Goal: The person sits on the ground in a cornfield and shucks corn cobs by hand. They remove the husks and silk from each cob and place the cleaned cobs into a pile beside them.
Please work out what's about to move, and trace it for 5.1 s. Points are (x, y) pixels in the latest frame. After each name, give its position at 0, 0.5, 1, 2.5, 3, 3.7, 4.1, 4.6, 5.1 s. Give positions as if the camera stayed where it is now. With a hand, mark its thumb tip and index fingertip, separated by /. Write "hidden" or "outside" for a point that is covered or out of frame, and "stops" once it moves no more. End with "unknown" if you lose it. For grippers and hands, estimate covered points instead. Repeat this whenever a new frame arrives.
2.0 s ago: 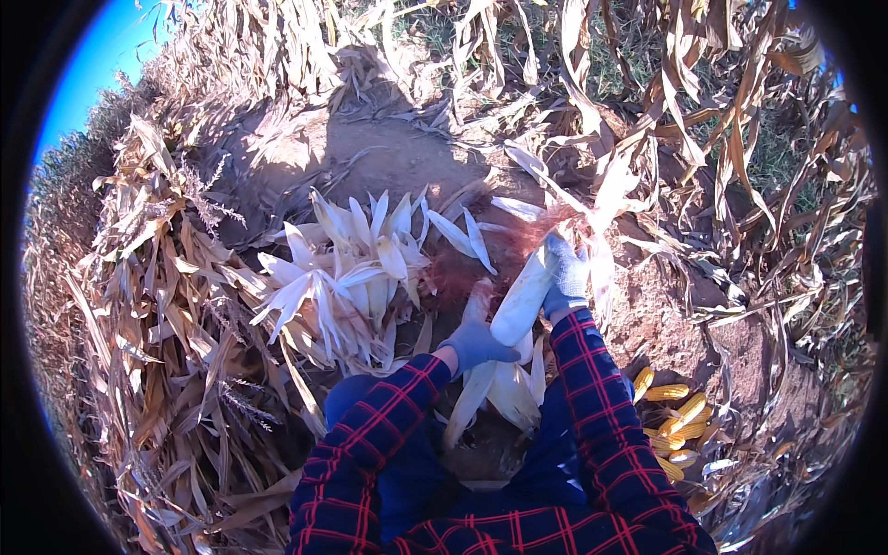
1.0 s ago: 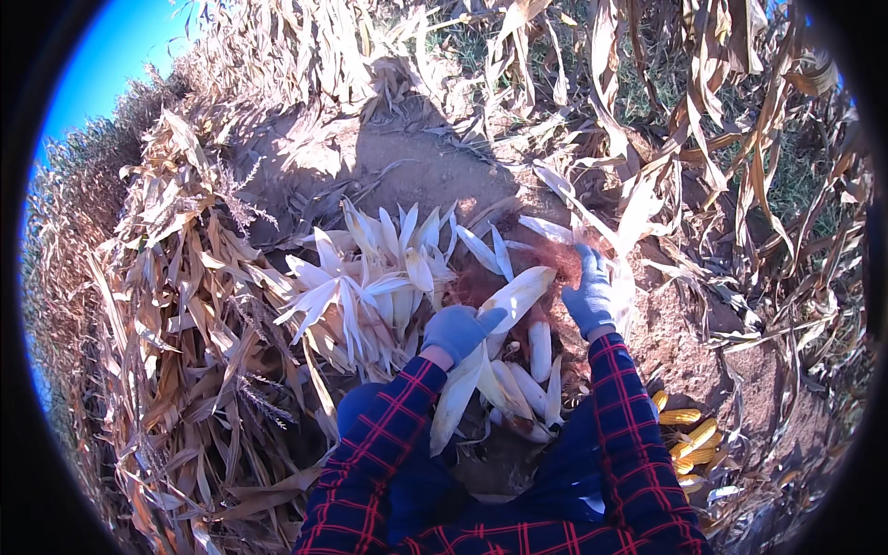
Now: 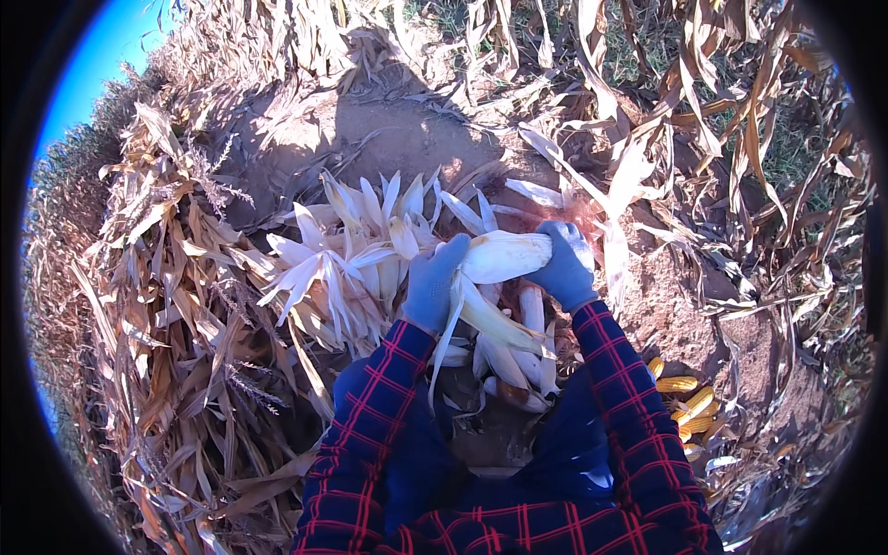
ear of corn: (505, 257) (493, 264) (502, 263) (526, 259) (519, 279) (529, 266) (518, 264) (537, 294) (548, 260)
bunch of pale outer corn husks: hidden hidden hidden hidden hidden (480, 303) (451, 253) (477, 258) (492, 243)
left hand: (458, 238)/(470, 246) (447, 233)/(461, 240) (458, 241)/(465, 252) (464, 245)/(466, 259) (458, 237)/(474, 254) (461, 242)/(479, 254) (405, 210)/(446, 213) (423, 209)/(448, 213) (426, 214)/(448, 214)
right hand: (520, 269)/(540, 233) (509, 291)/(526, 260) (529, 290)/(541, 250) (566, 233)/(572, 238) (543, 250)/(533, 268) (577, 223)/(569, 220) (534, 254)/(521, 249) (522, 292)/(512, 264) (566, 234)/(542, 239)

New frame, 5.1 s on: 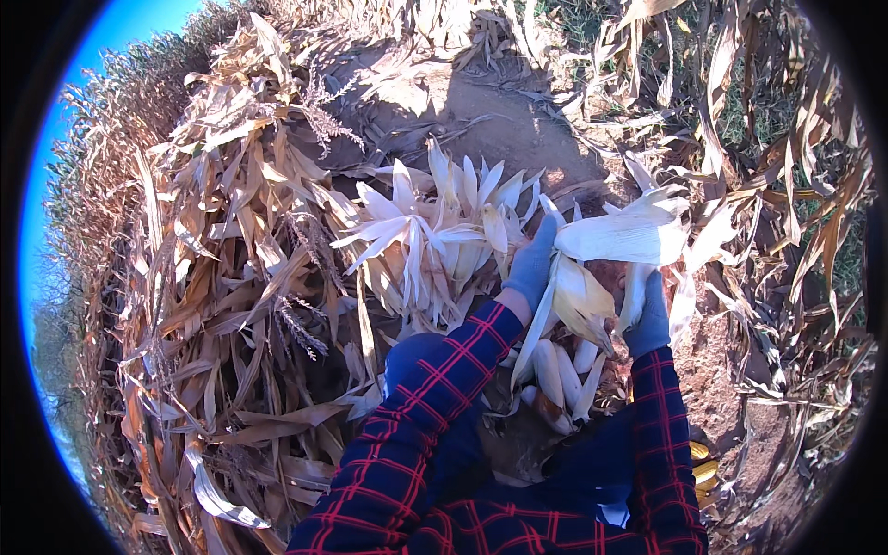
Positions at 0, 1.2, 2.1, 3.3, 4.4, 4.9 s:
ear of corn: (634, 294) (595, 299) (601, 306) (598, 309) (635, 271) (630, 280)
bunch of pale outer corn husks: (590, 261) (485, 209) stops
left hand: (539, 213)/(557, 220) (577, 316)/(583, 274) (610, 271)/(612, 265) (593, 265)/(594, 264) (560, 234)/(564, 243) (583, 242)/(588, 239)
right hand: (658, 275)/(634, 272) (603, 315)/(615, 276) (594, 289)/(612, 267) (595, 288)/(605, 269) (641, 265)/(633, 268) (644, 253)/(635, 253)

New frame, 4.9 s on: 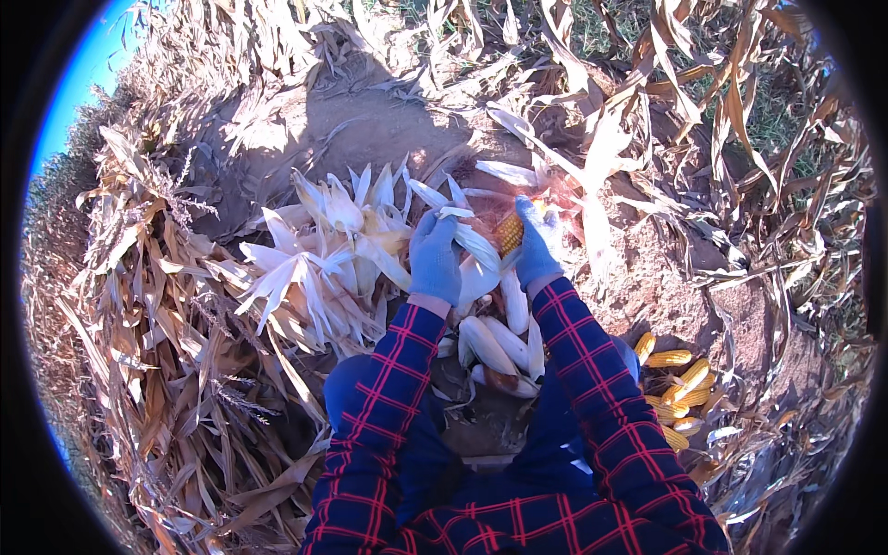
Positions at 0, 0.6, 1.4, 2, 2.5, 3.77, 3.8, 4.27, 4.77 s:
ear of corn: (511, 232) (541, 233) (569, 228) (520, 243) (513, 259) (465, 267) (457, 261) (497, 256) (519, 218)
left hand: (443, 215)/(449, 210) (493, 242)/(494, 255) (451, 275)/(455, 272) (527, 278)/(503, 239) (508, 267)/(509, 241) (478, 294)/(473, 277) (477, 287)/(471, 273) (492, 267)/(490, 270) (479, 249)/(482, 261)
right hand: (514, 198)/(508, 201) (562, 183)/(570, 184) (620, 171)/(606, 179) (537, 193)/(524, 203) (535, 195)/(523, 197) (610, 170)/(601, 175) (599, 173)/(593, 178) (480, 243)/(487, 243) (517, 241)/(533, 215)

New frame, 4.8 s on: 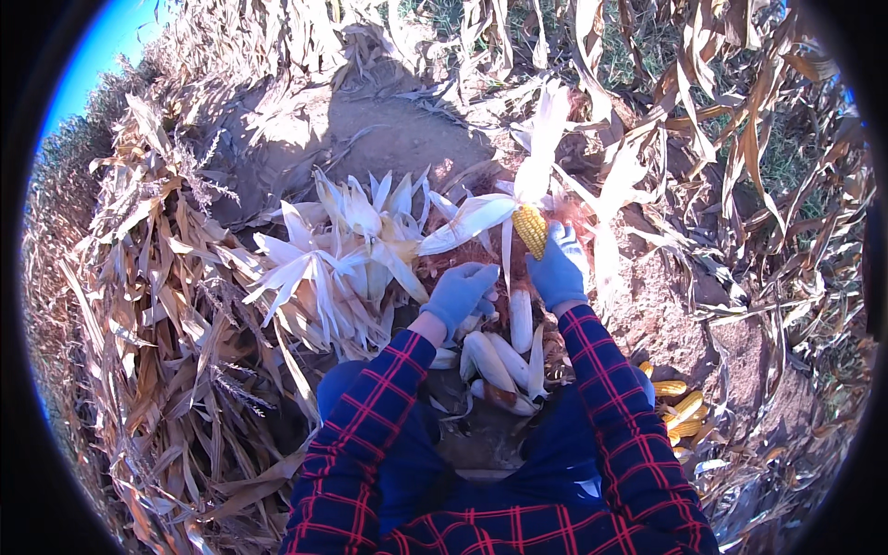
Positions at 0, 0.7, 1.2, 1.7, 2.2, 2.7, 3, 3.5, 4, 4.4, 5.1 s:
ear of corn: (534, 239) (514, 249) (504, 289) (499, 300) (502, 297) (507, 295) (504, 298) (504, 297) (503, 310) (509, 309) (511, 313)
long white inner corn husk: (469, 222) (434, 215) (423, 224) (421, 215) (427, 212) (438, 211) (432, 213) (441, 193) (416, 197) (416, 189) (420, 190)
left hand: (495, 265)/(495, 277) (431, 222)/(441, 217) (436, 227)/(433, 224) (451, 237)/(452, 235) (436, 231)/(422, 229) (423, 222)/(398, 212) (417, 213)/(406, 214) (446, 227)/(444, 216) (474, 255)/(471, 238) (452, 238)/(456, 221) (463, 256)/(464, 238)
right hand: (531, 260)/(548, 237) (507, 268)/(530, 243) (481, 292)/(507, 270) (475, 290)/(485, 285) (481, 283)/(488, 279) (487, 280)/(492, 278) (483, 283)/(492, 283) (490, 272)/(484, 278) (475, 295)/(475, 292) (489, 293)/(480, 292) (499, 289)/(481, 291)

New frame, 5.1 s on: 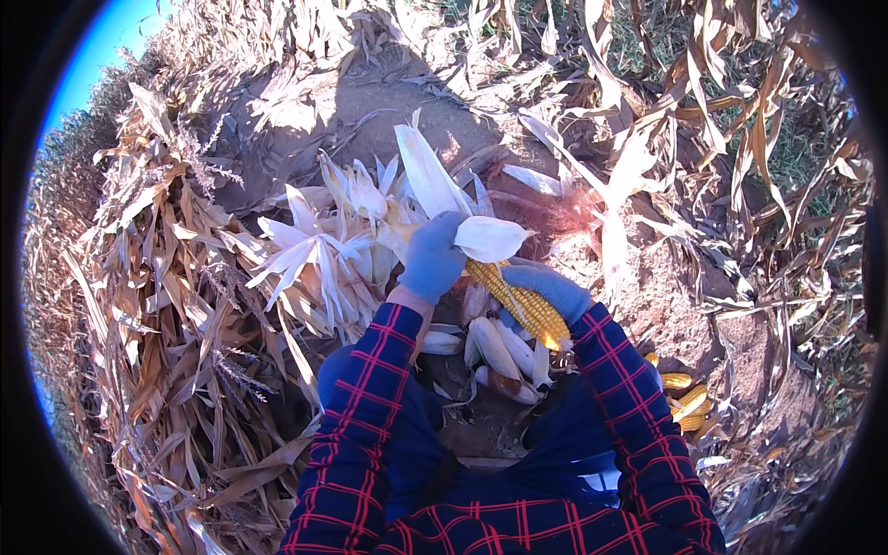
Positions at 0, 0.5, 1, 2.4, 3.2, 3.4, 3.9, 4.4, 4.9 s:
ear of corn: (519, 300) (504, 298) (491, 303) (505, 268) (479, 276) (482, 296) (521, 258) (509, 255) (497, 265)
long white inner corn husk: (429, 173) (417, 172) (401, 180) (418, 188) (355, 171) (346, 171) (410, 162) (356, 199) (356, 199)
left hand: (471, 241)/(473, 222) (474, 224)/(469, 208) (437, 203)/(440, 196) (474, 231)/(466, 217) (394, 185)/(410, 208) (380, 182)/(396, 209) (405, 197)/(409, 214) (416, 208)/(410, 218) (443, 202)/(454, 203)
right hand: (507, 274)/(489, 277) (481, 310)/(494, 281) (469, 313)/(478, 277) (496, 287)/(512, 243) (477, 298)/(484, 257) (471, 303)/(465, 278) (513, 282)/(531, 250) (518, 273)/(520, 239) (513, 281)/(506, 245)

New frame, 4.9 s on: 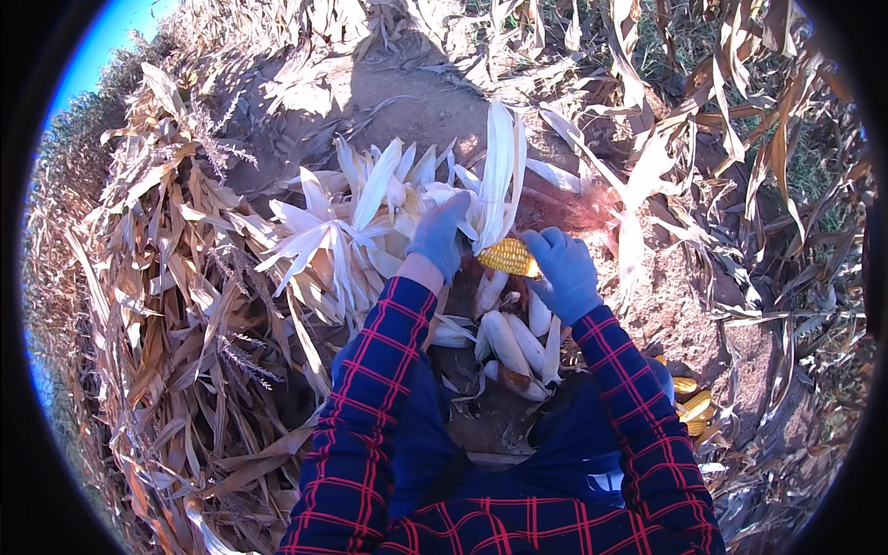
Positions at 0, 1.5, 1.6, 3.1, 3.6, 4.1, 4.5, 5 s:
ear of corn: (516, 259) (491, 282) (485, 282) (494, 274) (498, 261) (504, 271) (474, 280) (492, 276)
broad white corn husk leaf: hidden hidden hidden (457, 166) (421, 161) (384, 166) (351, 159) (468, 147)
left hand: (464, 192)/(474, 194) (402, 173)/(417, 201) (397, 175)/(414, 201) (450, 188)/(455, 192) (451, 189)/(447, 186) (414, 180)/(427, 192) (383, 170)/(403, 197) (458, 184)/(456, 209)
right hand: (530, 277)/(526, 240) (486, 324)/(482, 283) (478, 325)/(474, 293) (508, 302)/(513, 261) (510, 293)/(517, 254) (519, 285)/(514, 245) (473, 319)/(476, 287) (502, 312)/(514, 268)

